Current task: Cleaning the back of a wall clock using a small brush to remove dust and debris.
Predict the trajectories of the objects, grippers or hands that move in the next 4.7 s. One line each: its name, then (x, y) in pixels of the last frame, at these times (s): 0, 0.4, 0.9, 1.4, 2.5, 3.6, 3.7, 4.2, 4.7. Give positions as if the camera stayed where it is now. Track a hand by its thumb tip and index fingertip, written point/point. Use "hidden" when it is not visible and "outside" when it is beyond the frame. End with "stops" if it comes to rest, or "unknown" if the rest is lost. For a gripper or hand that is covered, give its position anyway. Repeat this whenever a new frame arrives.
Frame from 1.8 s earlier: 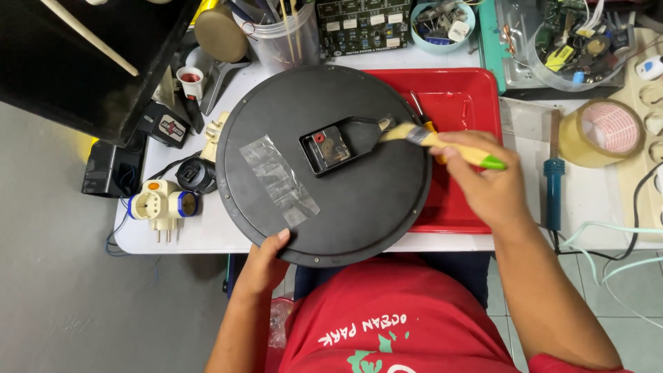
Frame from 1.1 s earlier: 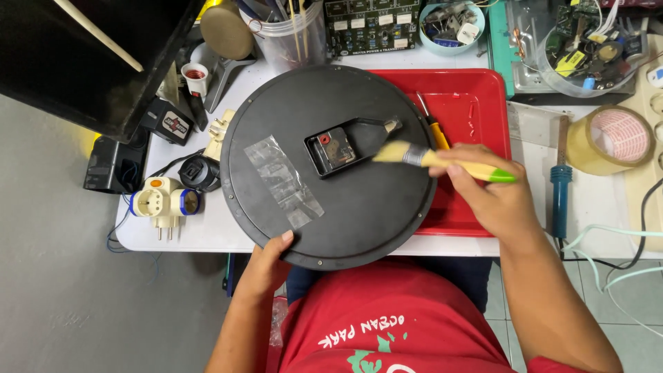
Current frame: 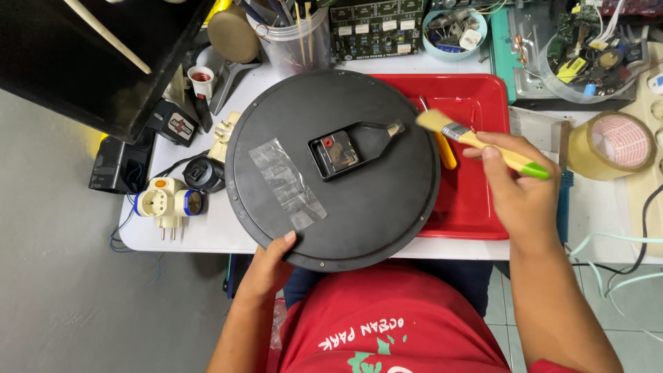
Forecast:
wooden paintbrush with green tip: (482, 145) (465, 161) (437, 193) (419, 187) (447, 160) (467, 160) (452, 158) (469, 143) (480, 128)
right hand: (483, 149)/(476, 135) (474, 159)/(461, 147) (447, 194)/(432, 184) (415, 196)/(410, 188) (445, 169)/(440, 159) (469, 151)/(459, 147) (452, 155)/(445, 148) (467, 135)/(456, 131) (471, 134)/(461, 128)

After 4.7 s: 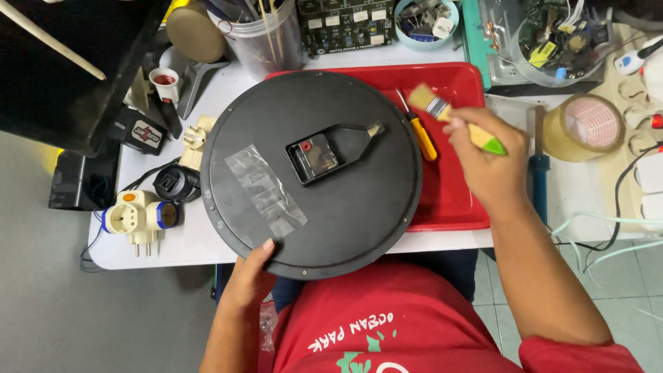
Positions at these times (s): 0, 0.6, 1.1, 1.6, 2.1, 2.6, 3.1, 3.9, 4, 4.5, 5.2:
round black wall clock: (312, 175) (310, 177) (308, 175) (295, 172) (301, 176) (303, 175) (306, 168) (309, 160) stops
wooden paintbrush with green tip: (458, 120) (385, 76) (373, 70) (389, 104) (410, 137) (448, 185) (474, 159) (495, 177) (500, 187) (438, 203) (430, 218)
left hand: (277, 244)/(281, 218) (271, 246)/(294, 245) (260, 253)/(250, 277) (213, 234)/(203, 217) (207, 219)/(192, 196) (216, 206)/(194, 187) (216, 183)/(198, 164) (224, 208)/(234, 192) (229, 207)/(233, 191) (251, 200)/(220, 190) (250, 201)/(223, 191)
right hand: (449, 127)/(439, 121) (369, 109)/(379, 89) (356, 88)/(365, 83) (372, 131)/(383, 117) (396, 167)/(399, 146) (411, 218)/(430, 194) (446, 188)/(458, 169) (502, 192)/(503, 176) (511, 199)/(506, 182) (440, 216)/(427, 200) (435, 221)/(418, 211)

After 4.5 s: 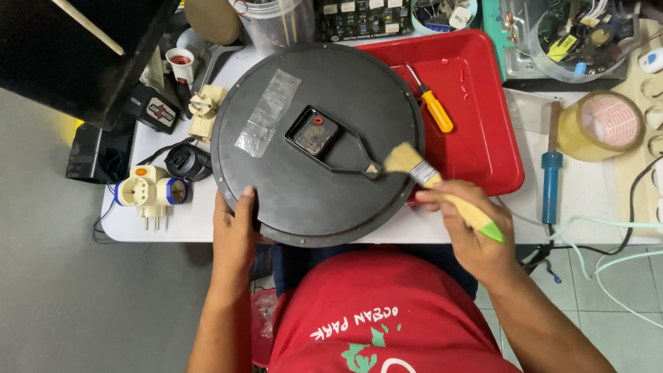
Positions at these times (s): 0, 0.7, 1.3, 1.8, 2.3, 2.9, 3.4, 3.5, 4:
wooden paintbrush with green tip: (443, 193) (434, 207) (354, 225) (446, 207) (463, 190) (465, 188) (457, 162) (479, 135) (451, 143)
left hand: (259, 179)/(230, 169) (258, 180)/(232, 171) (246, 189)/(242, 171) (247, 189)/(243, 173) (258, 180)/(233, 169) (247, 190)/(240, 170) (246, 190)/(238, 167) (245, 189)/(237, 169) (252, 186)/(236, 166)
right hand: (444, 206)/(433, 189) (439, 210)/(423, 200) (350, 241)/(347, 230) (447, 225)/(430, 209) (471, 192)/(442, 187) (482, 177)/(456, 178) (471, 154)/(449, 156) (479, 141)/(458, 137) (465, 125)/(441, 132)

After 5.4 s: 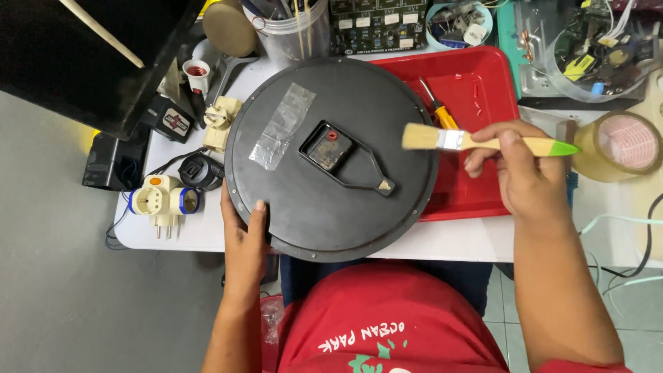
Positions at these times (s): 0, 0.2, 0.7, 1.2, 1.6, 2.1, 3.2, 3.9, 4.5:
wooden paintbrush with green tip: (489, 142) (504, 117) (443, 112) (454, 128) (455, 147) (466, 163) (425, 168) (451, 161) (429, 150)
left hand: (256, 202)/(227, 174) (256, 201)/(227, 175) (260, 211)/(234, 195) (255, 199)/(222, 171) (248, 184)/(223, 155) (236, 181)/(221, 157) stops
right hand: (503, 132)/(476, 136) (499, 121)/(479, 121) (437, 128)/(434, 107) (450, 142)/(443, 127) (455, 159)/(444, 144) (489, 154)/(469, 150) (422, 159)/(417, 163) (456, 161)/(448, 155) (435, 157)/(425, 142)

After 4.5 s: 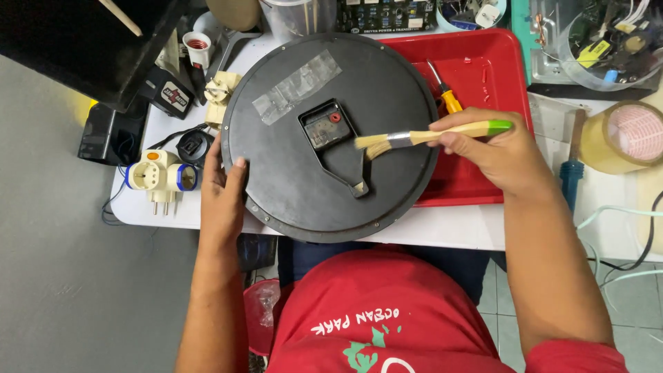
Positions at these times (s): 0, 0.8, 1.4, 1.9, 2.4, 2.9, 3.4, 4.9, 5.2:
wooden paintbrush with green tip: (435, 136) (467, 125) (450, 119) (429, 124) (422, 138) (451, 142) (462, 142) (380, 270) (359, 290)
right hand: (441, 142)/(432, 127) (480, 123)/(471, 115) (467, 112)/(454, 107) (439, 123)/(436, 114) (435, 133)/(426, 128) (474, 124)/(465, 123) (473, 137)/(467, 134) (351, 300)/(371, 276) (350, 318)/(358, 303)

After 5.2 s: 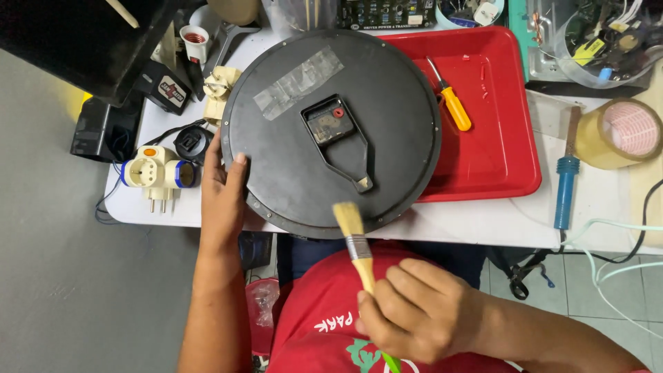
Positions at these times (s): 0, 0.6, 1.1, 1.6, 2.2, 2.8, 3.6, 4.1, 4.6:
wooden paintbrush with green tip: (369, 285) (495, 203) (445, 147) (437, 156) (445, 147) (357, 244) (527, 160) (429, 148) (433, 112)
right hand: (360, 313)/(368, 298) (499, 221)/(496, 206) (460, 147)/(449, 138) (461, 140)/(444, 141) (457, 138)/(440, 137) (357, 253)/(359, 251) (559, 151)/(539, 153) (445, 130)/(436, 124) (445, 101)/(438, 97)

